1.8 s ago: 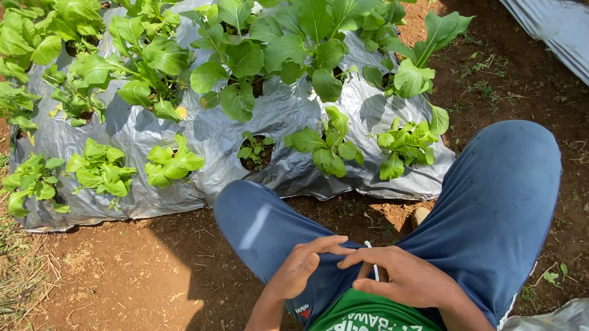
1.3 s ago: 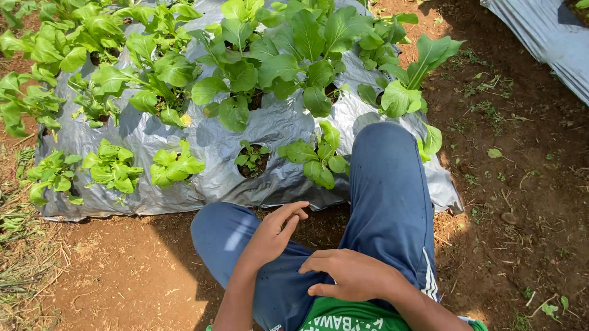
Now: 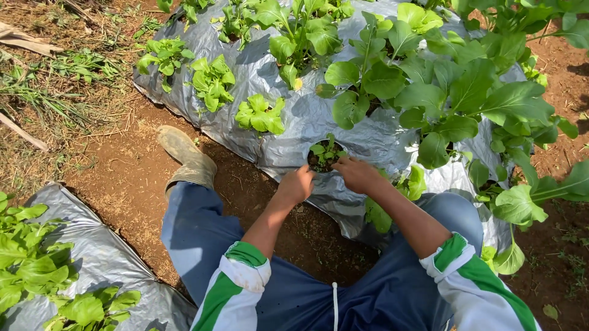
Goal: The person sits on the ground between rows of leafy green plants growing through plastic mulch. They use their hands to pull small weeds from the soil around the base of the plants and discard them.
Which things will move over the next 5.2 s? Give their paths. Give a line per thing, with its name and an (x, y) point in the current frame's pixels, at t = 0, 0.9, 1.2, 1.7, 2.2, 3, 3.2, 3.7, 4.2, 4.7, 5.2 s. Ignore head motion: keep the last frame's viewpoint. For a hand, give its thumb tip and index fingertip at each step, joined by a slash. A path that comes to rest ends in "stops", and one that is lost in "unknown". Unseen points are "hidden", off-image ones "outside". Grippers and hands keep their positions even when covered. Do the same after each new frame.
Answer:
left hand: (312, 180)/(312, 177) (295, 171)/(295, 169) (307, 171)/(310, 169) (321, 170)/(321, 165) (316, 163)/(316, 167) (324, 172)/(311, 177) (320, 171)/(313, 175) (307, 164)/(305, 167) (318, 167)/(317, 163) (317, 159)/(317, 161) (322, 164)/(320, 163)
right hand: (346, 175)/(333, 167) (342, 167)/(328, 153) (342, 168)/(327, 158) (339, 167)/(327, 153) (337, 166)/(326, 152) (336, 167)/(326, 153) (336, 167)/(326, 153) (336, 167)/(326, 154) (338, 168)/(328, 157) stops

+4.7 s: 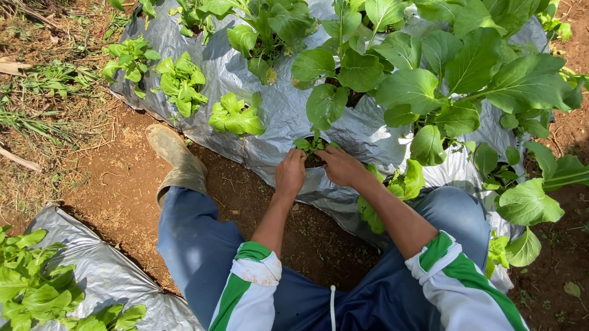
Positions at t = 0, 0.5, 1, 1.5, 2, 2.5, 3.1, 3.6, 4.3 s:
left hand: (304, 155)/(304, 157) (310, 159)/(307, 158) (304, 161)/(303, 162) (305, 201)/(292, 211) (292, 184)/(295, 170) (294, 164)/(297, 147) (313, 175)/(324, 156) (318, 185)/(323, 172) (318, 186)/(329, 171)
right hand: (324, 164)/(314, 152) (328, 165)/(315, 156) (327, 161)/(317, 154) (347, 165)/(344, 161) (349, 168)/(346, 166) (336, 158)/(339, 158) (327, 144)/(314, 132) (307, 148)/(313, 140) (313, 133)/(314, 125)

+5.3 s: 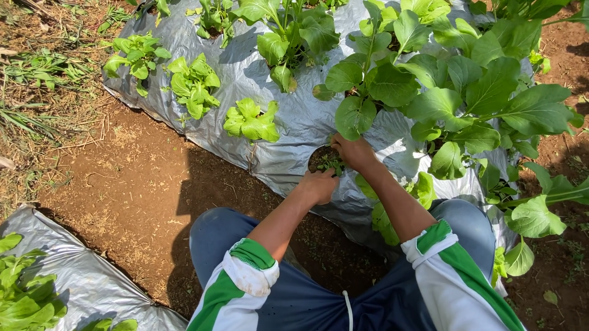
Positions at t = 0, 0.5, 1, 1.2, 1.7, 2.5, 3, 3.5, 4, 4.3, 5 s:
left hand: (329, 194)/(337, 179) (324, 191)/(336, 181) (321, 191)/(333, 181) (321, 192)/(331, 181) (301, 184)/(301, 186) (306, 170)/(307, 170) (319, 177)/(316, 172) (321, 178)/(315, 175) (320, 177)/(317, 177) (318, 193)/(314, 185) (301, 185)/(303, 172)
right hand: (333, 145)/(336, 144) (339, 158)/(337, 155) (338, 150)/(337, 148) (340, 145)/(337, 140) (337, 192)/(332, 189) (334, 185)/(334, 178) (338, 219)/(338, 208) (331, 222)/(331, 212) (331, 223)/(332, 213) (332, 221)/(333, 212) (347, 212)/(338, 208)

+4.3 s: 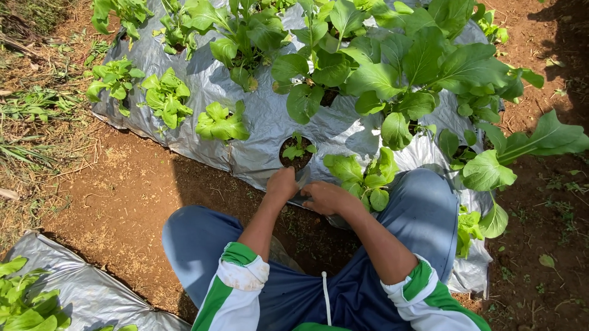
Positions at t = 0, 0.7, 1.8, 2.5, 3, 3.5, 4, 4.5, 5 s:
left hand: (293, 182)/(290, 175) (269, 173)/(272, 161) (299, 83)/(303, 75) (315, 92)/(314, 91) (315, 87)/(315, 94) (310, 78)/(311, 69) (310, 81)/(314, 80) (312, 84)/(316, 80) (309, 80)/(316, 75)
right hand: (300, 201)/(303, 194) (312, 190)/(305, 189) (326, 85)/(322, 58) (328, 88)/(324, 61) stops

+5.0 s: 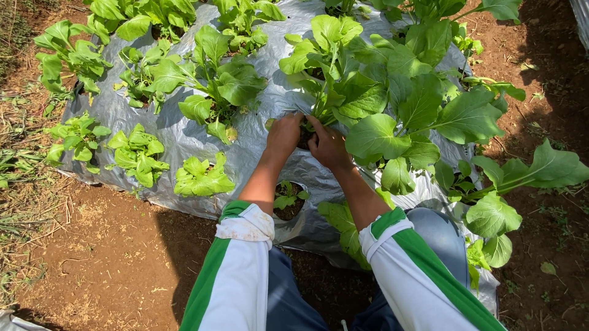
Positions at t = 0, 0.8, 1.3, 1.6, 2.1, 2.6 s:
left hand: (295, 124)/(301, 117) (281, 137)/(283, 136) (289, 133)/(289, 135) (286, 122)/(285, 125) (295, 142)/(294, 137) (291, 135)/(295, 135)

